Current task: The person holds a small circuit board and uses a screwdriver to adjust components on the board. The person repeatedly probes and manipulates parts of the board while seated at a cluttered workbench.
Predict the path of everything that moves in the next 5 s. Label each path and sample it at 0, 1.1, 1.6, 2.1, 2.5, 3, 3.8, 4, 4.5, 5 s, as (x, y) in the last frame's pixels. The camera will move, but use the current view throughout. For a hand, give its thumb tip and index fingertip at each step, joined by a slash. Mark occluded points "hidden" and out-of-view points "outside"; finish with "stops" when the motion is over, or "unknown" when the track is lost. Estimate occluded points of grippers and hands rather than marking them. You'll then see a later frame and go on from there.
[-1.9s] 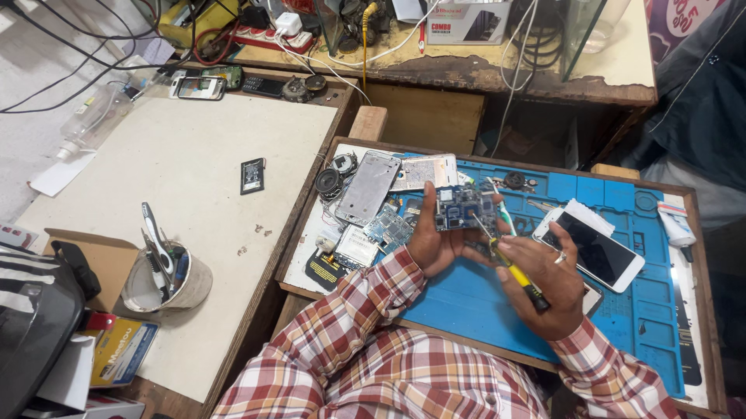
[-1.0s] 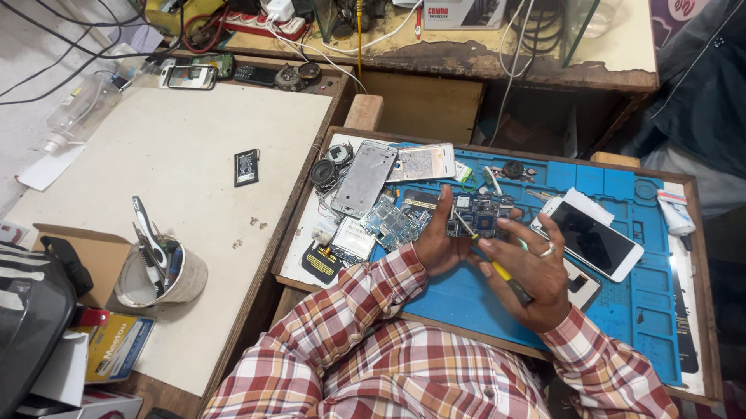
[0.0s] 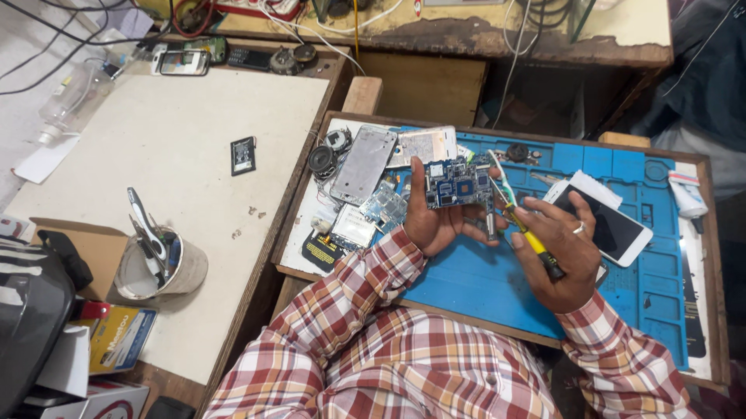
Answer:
blue circuit board: (457, 185) (465, 193) (465, 191) (465, 192) (462, 188) (437, 168) (436, 167) (441, 170) (432, 164) (435, 167)
yellow and black screwdriver: (530, 237) (543, 240) (539, 242) (539, 240) (556, 232) (535, 245) (530, 244) stops
left hand: (409, 161)/(495, 172) (420, 163)/(506, 183) (421, 163)/(502, 177) (421, 165)/(503, 181) (418, 164)/(501, 176) (388, 155)/(471, 153) (385, 154)/(467, 150) (393, 154)/(474, 156) (382, 153)/(463, 147) (387, 154)/(467, 150)
right hand: (516, 237)/(520, 216) (529, 238)/(530, 219) (524, 240)/(525, 222) (524, 239)/(523, 219) (542, 227)/(542, 207) (522, 245)/(518, 234) (516, 245)/(513, 232) (517, 243)/(512, 230) stops

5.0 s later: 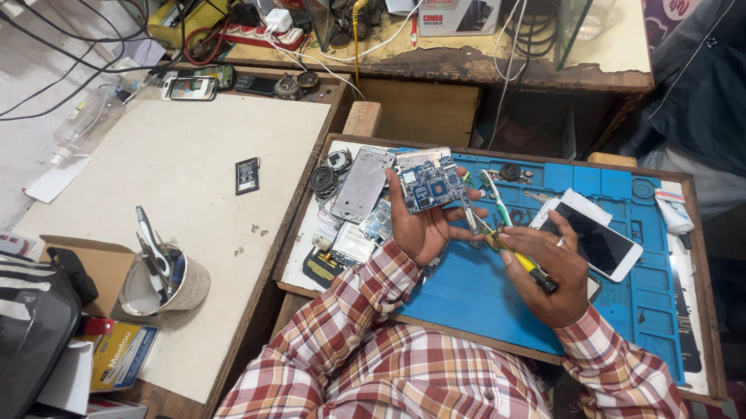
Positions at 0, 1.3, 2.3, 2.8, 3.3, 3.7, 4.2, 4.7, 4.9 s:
blue circuit board: (431, 186) (427, 182) (429, 183) (428, 183) (446, 194) (474, 224) (471, 216) (473, 221) (475, 222)
yellow and black screwdriver: (520, 258) (521, 259) (510, 264) (505, 260) (506, 268) (488, 271) stops
left hand: (385, 174)/(462, 171) (379, 171)/(459, 167) (381, 175)/(456, 165) (382, 178)/(454, 164) (400, 179)/(478, 180) (433, 193)/(491, 207) (426, 191)/(495, 200) (431, 195)/(496, 200) (432, 197)/(497, 203)
right hand: (507, 258)/(503, 242) (509, 261)/(503, 246) (499, 261)/(496, 250) (496, 258)/(491, 245) (494, 267)/(493, 255) (476, 272)/(476, 253) (475, 275)/(471, 255) (480, 274)/(476, 259) (481, 273)/(478, 256)

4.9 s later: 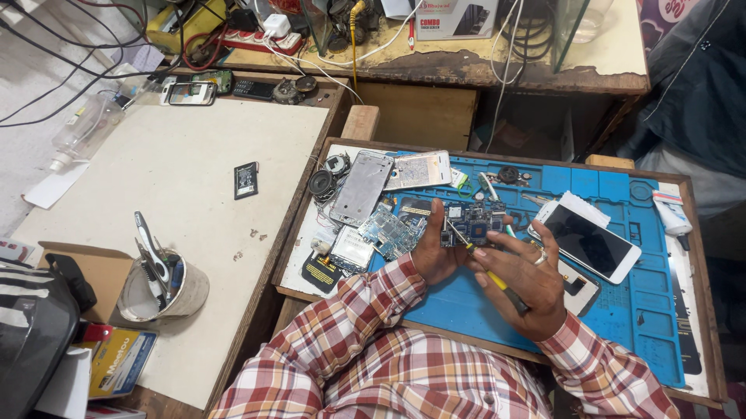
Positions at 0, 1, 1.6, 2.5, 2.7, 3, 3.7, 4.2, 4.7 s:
blue circuit board: (473, 225) (450, 206) (460, 211) (471, 213) (484, 224) (477, 218) stops
yellow and black screwdriver: (490, 274) (521, 253) (530, 253) (522, 262) (511, 268) (498, 273) stops
left hand: (430, 200)/(496, 205) (403, 186)/(484, 193) (418, 187)/(495, 201) (430, 194)/(495, 202) (449, 206)/(504, 216) (442, 203)/(498, 207) stops
right hand: (480, 276)/(476, 259) (507, 255)/(510, 235) (515, 252)/(513, 234) (510, 263)/(514, 243) (498, 270)/(501, 249) (487, 278)/(486, 260) (487, 275)/(484, 256) (487, 276)/(485, 256) (488, 276)/(486, 262)

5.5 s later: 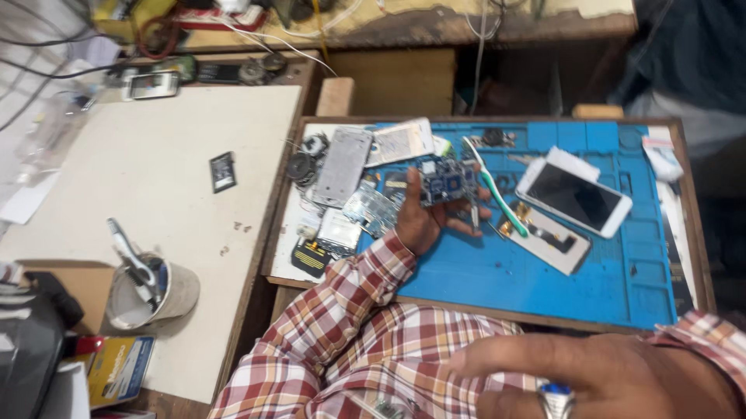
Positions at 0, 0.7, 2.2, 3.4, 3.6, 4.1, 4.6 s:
yellow and black screwdriver: (509, 224) (534, 205) (490, 230) (482, 234) (484, 231) (483, 231) (507, 221)
left hand: (408, 173)/(477, 169) (405, 170)/(472, 161) (419, 178)/(473, 181) (415, 174)/(474, 176) (419, 178)/(472, 177) (418, 176)/(473, 172) (392, 170)/(462, 169)
right hand: outside/(505, 394) (521, 205)/(522, 182) (477, 236)/(472, 217) (475, 241)/(468, 220) (475, 238)/(469, 218) (476, 237)/(469, 217) (493, 222)/(494, 201)

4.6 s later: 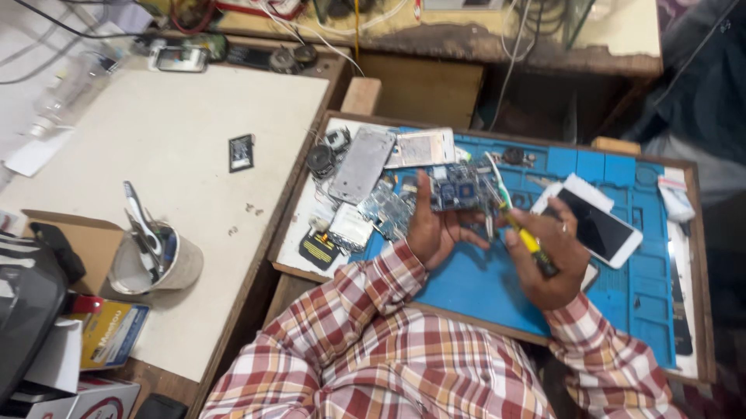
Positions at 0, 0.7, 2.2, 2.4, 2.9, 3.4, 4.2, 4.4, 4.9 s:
blue circuit board: (459, 189) (460, 191) (477, 192) (476, 195) stops
yellow and black screwdriver: (526, 237) (562, 217) (504, 255) (507, 252) (499, 251) (499, 251) (500, 249) (493, 253) (499, 249)
left hand: (416, 172)/(484, 182) (415, 171)/(490, 185) (441, 186)/(498, 184) (441, 183)/(497, 187) (441, 184)/(492, 188) (445, 183)/(497, 191) (444, 185)/(493, 190) (437, 180)/(496, 188) (435, 177)/(493, 190)
right hand: (511, 237)/(516, 216) (548, 214)/(545, 197) (497, 257)/(490, 233) (501, 255)/(494, 231) (493, 257)/(484, 233) (494, 256)/(486, 234) (495, 254)/(487, 231) (489, 256)/(481, 236) (491, 253)/(488, 228)

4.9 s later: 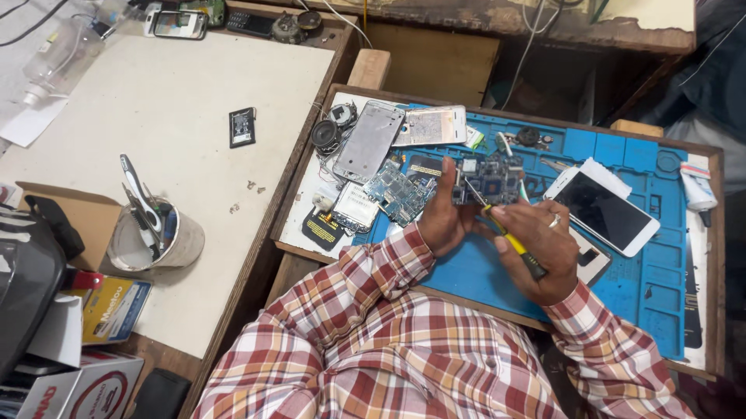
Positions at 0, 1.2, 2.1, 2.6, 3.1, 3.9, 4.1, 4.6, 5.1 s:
blue circuit board: (487, 182) (478, 173) (476, 177) (486, 176) (490, 169) (496, 152) (492, 154) (469, 177) (430, 144)
yellow and black screwdriver: (509, 235) (531, 214) (542, 218) (548, 219) (557, 217) (557, 212) (555, 212) (534, 220) (536, 219)
left hand: (444, 158)/(504, 173) (435, 164)/(500, 163) outside (157, 42)/outside unknown
right hand: (500, 239)/(499, 213) (513, 208)/(501, 214) (522, 207)/(506, 217) (530, 203)/(517, 215) (537, 200)/(520, 211) (541, 199)/(519, 205) (539, 200)/(518, 206) (514, 211)/(497, 222) (528, 217)/(520, 194)

